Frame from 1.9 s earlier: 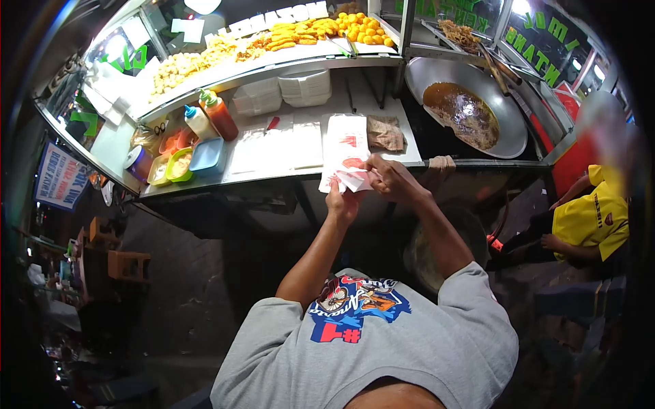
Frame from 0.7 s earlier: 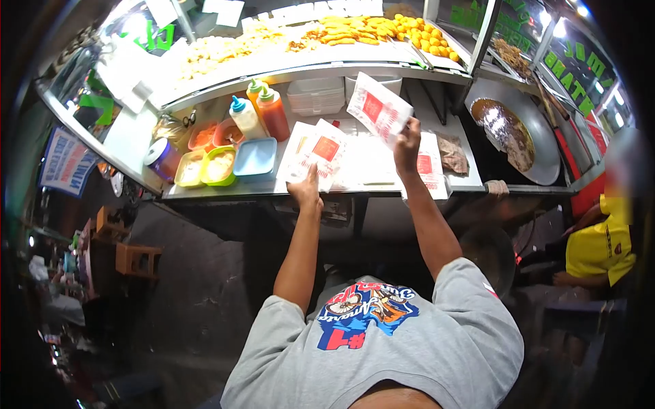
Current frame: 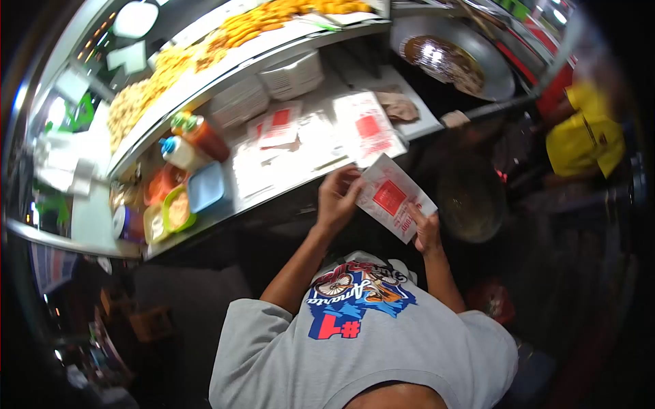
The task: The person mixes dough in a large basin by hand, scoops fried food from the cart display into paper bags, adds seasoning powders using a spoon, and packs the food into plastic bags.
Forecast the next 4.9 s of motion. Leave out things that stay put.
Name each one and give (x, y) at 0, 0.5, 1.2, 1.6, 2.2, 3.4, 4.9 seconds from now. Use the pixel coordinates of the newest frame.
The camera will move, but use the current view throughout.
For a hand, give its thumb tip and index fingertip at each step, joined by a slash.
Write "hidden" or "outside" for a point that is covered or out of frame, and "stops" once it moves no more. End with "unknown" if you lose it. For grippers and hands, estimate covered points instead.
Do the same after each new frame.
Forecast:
white paper bag with red print: (394, 198) (408, 172) (392, 168) (388, 160) (385, 148) (361, 133) (268, 109)
left hand: (359, 181)/(353, 169) (375, 149)/(371, 147) (375, 146)/(374, 144) (373, 144)/(372, 142) (359, 129)/(356, 127) (342, 143)/(339, 137) (244, 127)/(244, 127)
right hand: (409, 206)/(409, 196) (422, 179)/(419, 173) (405, 172)/(415, 156) (382, 163)/(380, 152) (398, 147)/(410, 130) (369, 149)/(370, 153) (296, 94)/(296, 89)

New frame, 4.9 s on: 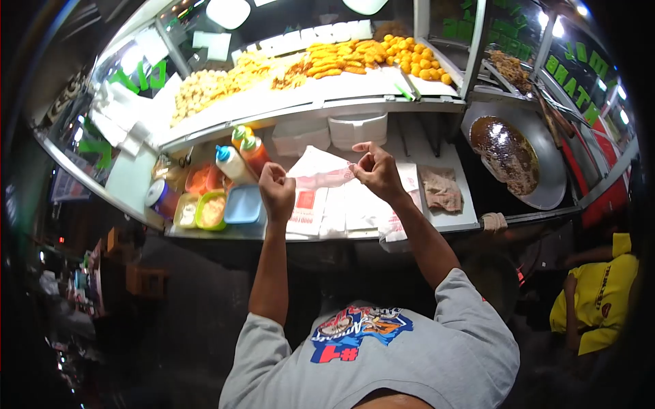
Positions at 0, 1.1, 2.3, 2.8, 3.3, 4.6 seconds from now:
white paper bag with red print: (321, 170) (265, 75) (289, 71) (272, 70) (265, 75) (273, 71)
metal tongs with green grip: (403, 84) (362, 67) (274, 20) (317, 12) (361, 58) (347, 53)
left hand: (294, 178)/(294, 179) (270, 81)/(267, 68) (291, 68)/(279, 54) (273, 72)/(265, 61) (263, 83)/(254, 73) (274, 82)/(266, 71)
right hand: (351, 165)/(353, 158) (370, 66)/(372, 65) (280, 33)/(281, 31) (323, 12)/(325, 9) (369, 58)/(371, 57) (362, 51)/(364, 49)

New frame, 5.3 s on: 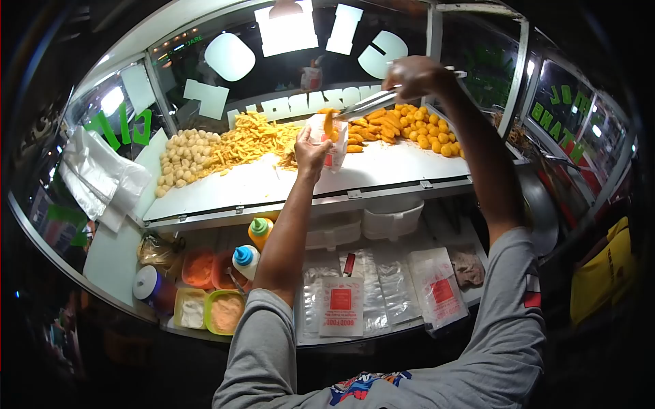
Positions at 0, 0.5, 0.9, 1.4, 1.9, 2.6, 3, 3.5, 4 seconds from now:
white paper bag with red print: (329, 141) (325, 144) (333, 140) (342, 149) (327, 166) (334, 166) stops
white paper bag with red print: (341, 306) (341, 306) (341, 306) (341, 306) (341, 306) (362, 281) (353, 303) (344, 336) (167, 250)
metal tongs with green grip: (381, 98) (392, 147) (379, 107) (421, 137) (421, 164) (430, 166) (430, 166) (430, 166) (419, 156)
left hand: (330, 142)/(313, 127) (326, 158)/(305, 142) (333, 147)/(314, 132) (346, 148)/(323, 134) (331, 182)/(321, 179) (347, 295)/(320, 265) (336, 310)/(316, 288) (317, 356)/(323, 360) (145, 263)/(146, 250)
right hand: (408, 104)/(394, 89) (404, 143)/(404, 141) (408, 128)/(398, 115) (440, 157)/(441, 142) (421, 192)/(427, 180) (383, 270)/(383, 270) (353, 304)/(370, 288) (380, 316)/(382, 316) (421, 166)/(439, 155)

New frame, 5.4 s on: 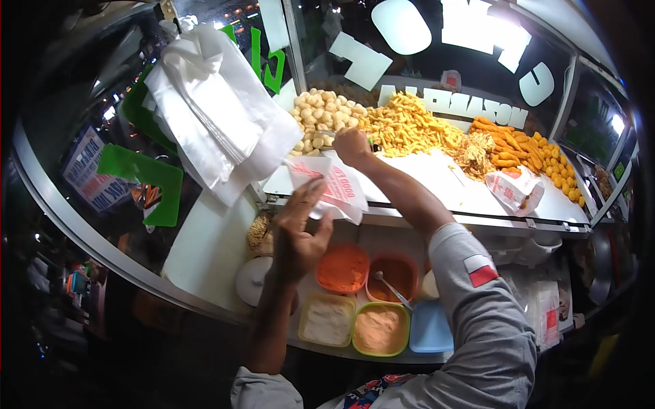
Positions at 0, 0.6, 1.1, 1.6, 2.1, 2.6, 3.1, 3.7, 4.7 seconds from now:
white paper bag with red print: (327, 187) (332, 135) (314, 144) (321, 160) (320, 159) (321, 155) (333, 134) (321, 144) (327, 137)
metal tongs with green grip: (343, 141) (372, 84) (343, 91) (344, 128) (361, 114) (361, 128) (367, 79) (364, 81) (351, 81)
left hand: (325, 213)/(323, 182) (331, 131)/(311, 116) (314, 148)/(299, 136) (326, 174)/(304, 152) (327, 169)/(303, 151) (327, 166)/(305, 149) (333, 131)/(311, 124) (320, 146)/(297, 136) (330, 132)/(307, 123)
right hand: (345, 145)/(346, 141) (398, 88)/(391, 80) (376, 94)/(373, 86) (359, 134)/(357, 131) (381, 121)/(379, 110) (371, 135)/(369, 130) (398, 76)/(391, 71) (395, 90)/(388, 76) (376, 77)/(370, 72)

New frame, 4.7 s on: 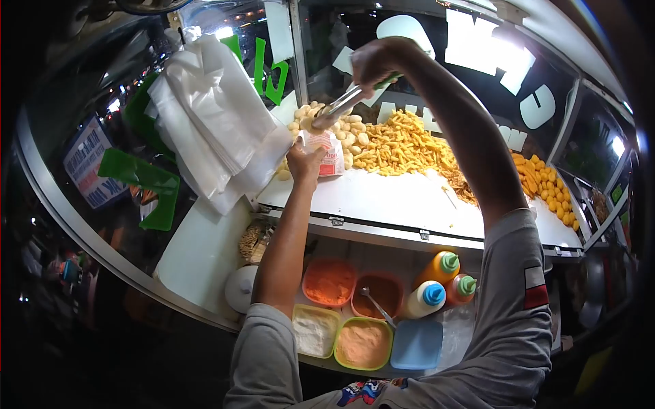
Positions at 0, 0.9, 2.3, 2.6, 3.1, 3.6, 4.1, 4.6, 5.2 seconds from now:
white paper bag with red print: (322, 153) (315, 158) (321, 154) (315, 163) (320, 158) (362, 159) (522, 315) (448, 405) (317, 392)
metal tongs with green grip: (348, 101) (363, 156) (356, 115) (364, 116) (359, 115) (529, 126) (562, 233) (560, 239) (560, 239)
metal spoon: (378, 307) (378, 307) (378, 307) (378, 307) (378, 307) hidden hidden hidden (385, 323)
left hand: (326, 149)/(304, 137) (316, 168)/(295, 152) (320, 158)/(301, 147) (314, 166)/(292, 155) (320, 165)/(301, 153) (360, 155)/(342, 134) (508, 344)/(512, 282) outside/(394, 402) (301, 402)/(311, 382)
right hand: (373, 99)/(369, 92) (375, 163)/(374, 159) (383, 126)/(373, 118) (387, 134)/(383, 123) (384, 131)/(381, 124) (549, 161)/(551, 156) (570, 251)/(571, 245) (460, 398)/(432, 399) (394, 326)/(395, 323)

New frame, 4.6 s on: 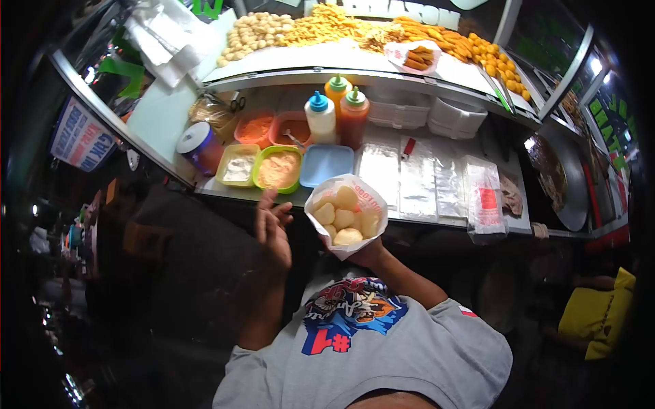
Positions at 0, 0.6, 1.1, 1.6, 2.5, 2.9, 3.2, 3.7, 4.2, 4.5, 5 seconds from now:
white paper bag with red print: (346, 215) (235, 212) (219, 200) (219, 194) (209, 204) (217, 206) (226, 202) (240, 202) (225, 200) (220, 191) (221, 185)
metal spoon: hidden (282, 136) (263, 123) (249, 122) (224, 154) (212, 154) (228, 147) (246, 152) (240, 148) (246, 123) (222, 130)
left hand: (275, 219)/(276, 191) (220, 221)/(231, 204) (205, 209)/(212, 194) (198, 206)/(210, 191) (195, 215)/(203, 200) (197, 220)/(207, 204) (203, 215)/(216, 200) (215, 215)/(228, 202) (204, 211)/(216, 195) (199, 206)/(211, 190) (200, 200)/(209, 188)
right hand: (357, 206)/(325, 203) (299, 146)/(302, 146) (277, 129)/(272, 127) (263, 122)/(260, 123) (249, 157)/(246, 156) (242, 154)/(238, 155) (265, 153)/(259, 152) (282, 158)/(278, 159) (282, 151)/(277, 151) (265, 129)/(262, 126) (247, 128)/(243, 130)

